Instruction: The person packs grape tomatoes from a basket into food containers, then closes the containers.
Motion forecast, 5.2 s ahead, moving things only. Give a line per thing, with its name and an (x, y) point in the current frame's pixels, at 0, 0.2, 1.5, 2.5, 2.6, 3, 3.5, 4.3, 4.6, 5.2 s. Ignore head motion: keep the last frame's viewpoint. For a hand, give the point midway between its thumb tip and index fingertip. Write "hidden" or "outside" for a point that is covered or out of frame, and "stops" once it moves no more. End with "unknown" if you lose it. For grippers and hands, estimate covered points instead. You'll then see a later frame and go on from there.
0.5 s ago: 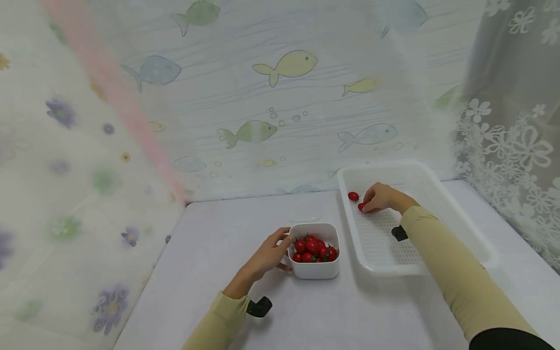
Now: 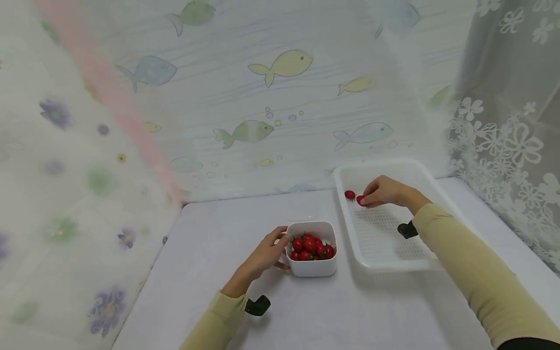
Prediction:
red grape tomato: (361, 199) (362, 198) (370, 198) (337, 217) (333, 219) (325, 225) (316, 231) (317, 237) stops
right hand: (360, 201) (361, 199) (369, 198) (335, 219) (332, 221) (324, 226) (313, 235) (312, 240) (319, 230) (350, 201)

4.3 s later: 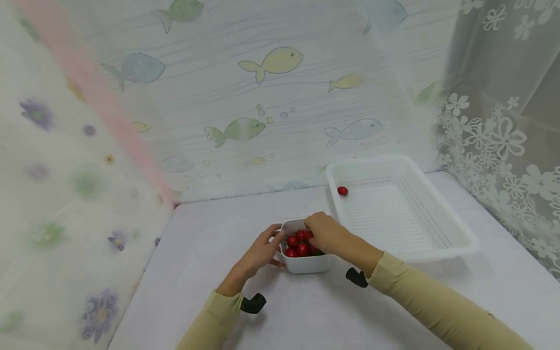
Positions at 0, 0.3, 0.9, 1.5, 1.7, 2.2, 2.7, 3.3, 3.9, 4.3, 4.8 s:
red grape tomato: (342, 191) (342, 191) (342, 191) (342, 191) (342, 191) (342, 191) (342, 191) (341, 192) (343, 192) (346, 191) (336, 203)
right hand: (305, 236) (312, 226) (342, 197) (349, 186) (351, 184) (352, 184) (345, 189) (340, 193) (341, 193) (345, 192) (334, 206)

